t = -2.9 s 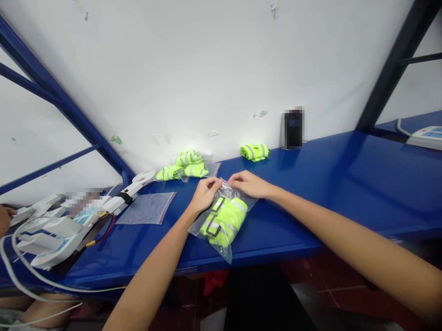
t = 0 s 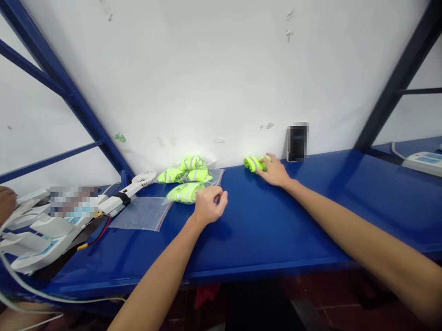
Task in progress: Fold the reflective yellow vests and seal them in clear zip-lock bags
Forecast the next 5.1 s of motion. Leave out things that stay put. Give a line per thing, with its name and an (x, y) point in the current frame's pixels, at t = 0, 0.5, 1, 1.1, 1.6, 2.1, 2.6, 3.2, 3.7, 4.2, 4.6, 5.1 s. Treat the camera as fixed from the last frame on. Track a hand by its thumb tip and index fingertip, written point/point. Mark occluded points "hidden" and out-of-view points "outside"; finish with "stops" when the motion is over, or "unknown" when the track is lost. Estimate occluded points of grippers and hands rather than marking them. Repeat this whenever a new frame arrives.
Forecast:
folded yellow vest in clear zip-lock bag: (185, 193) (187, 189) (214, 161) (211, 158) (223, 167) stops
reflective yellow strap vest with black buckle: (256, 165) (253, 170) (259, 175) (258, 174) (259, 176) (234, 193) (232, 198) (238, 203) (231, 206) (241, 230) (234, 225) (241, 236)
left hand: (227, 193)/(220, 204) (205, 195)/(203, 188) (208, 139)/(206, 145) (219, 138)/(213, 138) (239, 174)/(240, 173) (220, 181)/(227, 183) (219, 181)/(220, 170) (230, 199)/(227, 180) (210, 174)/(213, 173) (220, 177)/(230, 179) (233, 191)/(237, 190) (237, 200)/(229, 205)
right hand: (257, 170)/(260, 161) (254, 178)/(256, 172) (258, 182)/(260, 176) (258, 182)/(260, 175) (259, 182)/(258, 178) (242, 200)/(229, 186) (232, 184)/(230, 174) (235, 179)/(231, 184) (238, 200)/(229, 192) (244, 191)/(229, 176) (243, 169)/(237, 177) (246, 168)/(243, 165)

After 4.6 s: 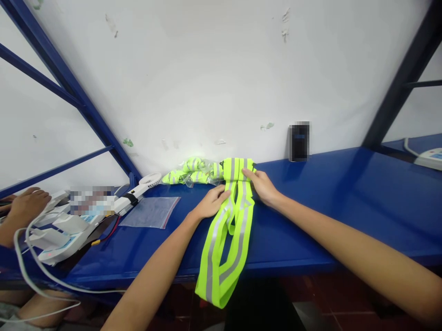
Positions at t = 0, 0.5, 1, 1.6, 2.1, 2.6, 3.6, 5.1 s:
reflective yellow strap vest with black buckle: (230, 223) (237, 234) (242, 240) (235, 245) stops
left hand: (231, 191)/(236, 191) (236, 200)/(229, 205) (228, 193)/(224, 192) unknown
right hand: (241, 170)/(237, 177) (244, 169)/(243, 166) (243, 170)/(242, 169) (235, 192)/(232, 170) (237, 180)/(232, 178) (239, 174)/(235, 181) (232, 189)/(230, 185) (236, 188)/(232, 187)

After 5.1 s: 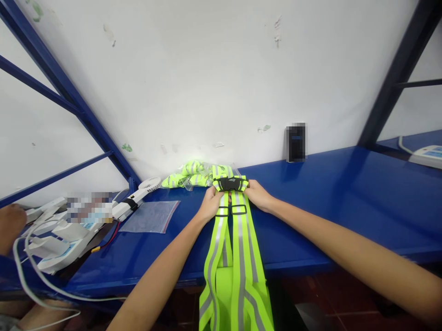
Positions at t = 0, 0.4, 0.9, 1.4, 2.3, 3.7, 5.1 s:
right hand: (235, 191)/(231, 190) (235, 189)/(233, 180) (238, 190)/(234, 177) (240, 190)/(234, 177) (243, 190)/(235, 177) (232, 188)/(232, 178) (234, 181)/(237, 172)

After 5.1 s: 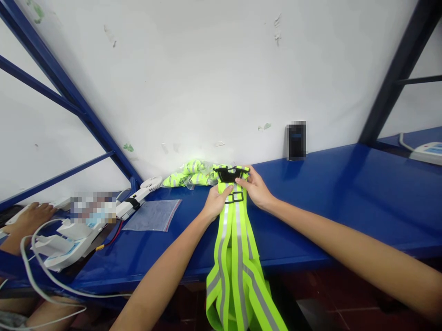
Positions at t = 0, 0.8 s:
right hand: (235, 179)/(238, 171) (240, 194)/(232, 184)

